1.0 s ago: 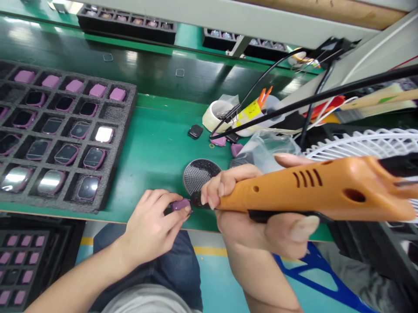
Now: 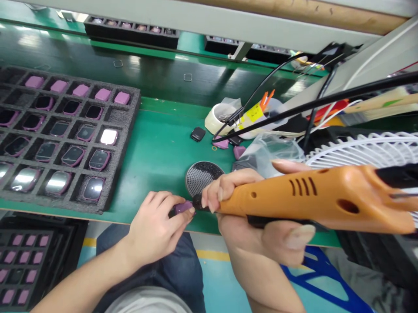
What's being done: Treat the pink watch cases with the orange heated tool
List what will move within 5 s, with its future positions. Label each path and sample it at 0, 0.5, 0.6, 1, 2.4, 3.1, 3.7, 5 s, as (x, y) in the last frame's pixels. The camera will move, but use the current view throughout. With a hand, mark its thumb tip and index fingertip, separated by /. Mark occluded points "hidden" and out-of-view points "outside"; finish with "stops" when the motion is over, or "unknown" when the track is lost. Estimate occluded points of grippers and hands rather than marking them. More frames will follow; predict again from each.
orange electric tool: (300, 197) (294, 196) (290, 195) (286, 197) (306, 177) (345, 203) (300, 203) hidden
pink watch case: (182, 208) (181, 208) (181, 208) (181, 208) (183, 217) (183, 209) (183, 210) (187, 216)
left hand: (187, 216)/(192, 212) (187, 216)/(192, 212) (187, 215)/(192, 212) (188, 215)/(193, 211) (192, 227)/(189, 207) (191, 226)/(195, 214) (191, 224)/(195, 214) (186, 222)/(191, 216)
right hand: (316, 230)/(284, 167) (302, 233)/(276, 164) (291, 236)/(274, 166) (290, 228)/(266, 166) (326, 186)/(287, 157) (401, 229)/(328, 165) (322, 237)/(278, 170) unknown

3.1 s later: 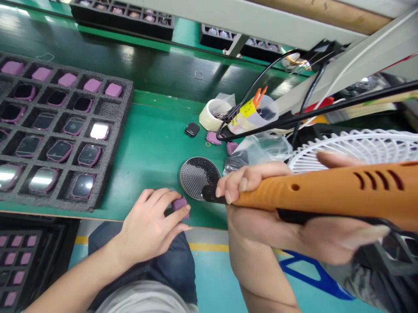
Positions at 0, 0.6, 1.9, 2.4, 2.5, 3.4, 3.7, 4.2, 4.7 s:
orange electric tool: (333, 196) (292, 196) hidden (290, 173) (290, 174) (293, 176) (293, 176) (288, 202) (282, 197)
left hand: (184, 221)/(188, 209) (185, 219)/(188, 210) (180, 217)/(184, 211) (181, 214)/(183, 206) stops
right hand: (385, 219)/(318, 159) (313, 229)/(271, 164) unknown

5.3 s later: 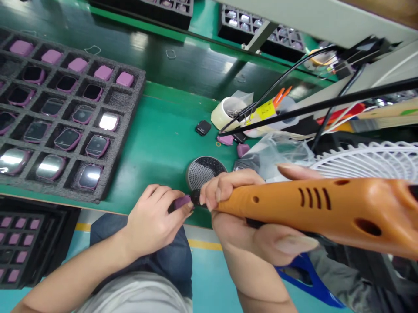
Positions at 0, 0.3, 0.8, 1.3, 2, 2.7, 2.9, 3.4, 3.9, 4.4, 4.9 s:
orange electric tool: (310, 209) (312, 202) (341, 190) (350, 200) (332, 218) (317, 213) (312, 208) (347, 187) (339, 189) (339, 183) (323, 181)
pink watch case: (180, 203) (181, 203) (185, 204) (183, 204) (184, 203) (183, 203) (182, 202) (113, 108) (114, 93) (115, 95) (116, 96)
pink watch case: (125, 79) (125, 79) (125, 79) (125, 79) (125, 79) (125, 79) (125, 79) (125, 79) (125, 79) (124, 77) (173, 195)
left hand: (187, 208)/(189, 207) (189, 209)/(190, 205) (186, 214)/(190, 204) (183, 214)/(192, 209) (189, 215)/(193, 209) (190, 214)/(190, 211) (190, 213)/(190, 208) (130, 124)/(134, 112) (115, 106)/(122, 107) (138, 78)/(126, 65) (177, 201)/(179, 196)
right hand: (302, 235)/(285, 172) (349, 255)/(275, 176) (344, 202)/(304, 176) (399, 231)/(335, 169) (370, 255)/(317, 177) (321, 261)/(287, 175) (351, 268)/(302, 173) (335, 191)/(338, 152) (335, 198)/(324, 157) (330, 186)/(338, 166) (327, 185)/(332, 151)

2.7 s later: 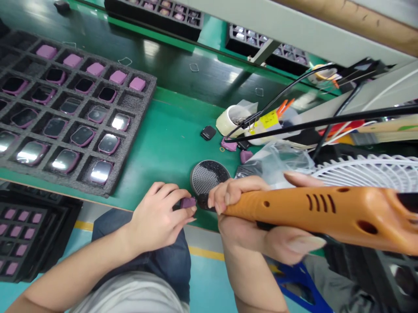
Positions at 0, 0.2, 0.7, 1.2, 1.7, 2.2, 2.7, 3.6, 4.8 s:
orange electric tool: (313, 211) (309, 207) (342, 192) (335, 193) (335, 188) (321, 186) (311, 183) (317, 197) (290, 192)
pink watch case: (186, 203) (186, 202) (131, 110) (129, 96) (129, 98) stops
pink watch case: (137, 83) (137, 83) (137, 83) (137, 83) (136, 82) (177, 195) (184, 198) stops
left hand: (192, 215)/(192, 212) (192, 214)/(193, 209) (140, 125)/(145, 114) (127, 107)/(133, 109) (149, 83)/(139, 70) (180, 201)/(182, 197) (184, 206)/(191, 202) (190, 208)/(193, 204) (189, 207)/(192, 203)
right hand: (315, 251)/(288, 178) (341, 257)/(301, 176) (331, 194)/(335, 160) (331, 201)/(322, 164) (326, 189)/(335, 173) (324, 188)/(330, 159) (320, 192)/(310, 166) (312, 226)/(301, 173) (315, 235)/(268, 165)

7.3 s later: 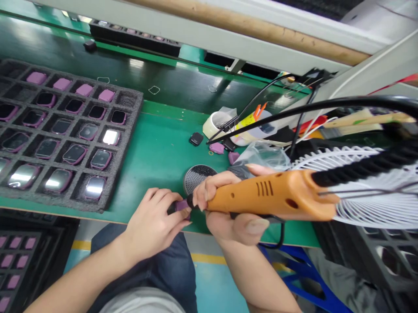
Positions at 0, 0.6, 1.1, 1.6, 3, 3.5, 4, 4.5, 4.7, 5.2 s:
orange electric tool: (263, 197) (286, 181) (280, 181) (294, 198) hidden (276, 181) (297, 190) (287, 198) (285, 197) (276, 202)
right hand: (263, 228)/(243, 168) (297, 196)/(268, 171) (298, 195)/(267, 169) (318, 234)/(273, 171) unknown

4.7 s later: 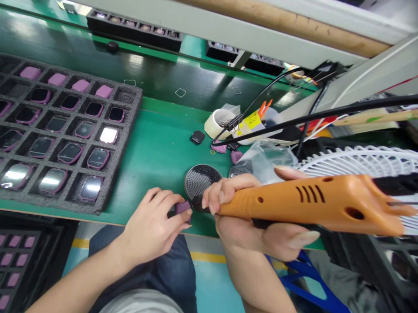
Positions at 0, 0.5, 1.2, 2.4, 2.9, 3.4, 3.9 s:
orange electric tool: (300, 203) (290, 209) (294, 200) hidden hidden (315, 188) (308, 195)
pink watch case: (180, 208) (181, 207) hidden hidden hidden (124, 95) (124, 95)
pink watch case: (104, 90) (104, 90) (104, 90) (109, 74) (127, 111) (146, 151) (167, 195)
left hand: (187, 221)/(190, 213) (187, 220)/(189, 214) (138, 162)/(156, 150) (112, 83)/(117, 75) unknown
right hand: (332, 243)/(284, 174) (309, 253)/(273, 180) (345, 236)/(287, 166) unknown

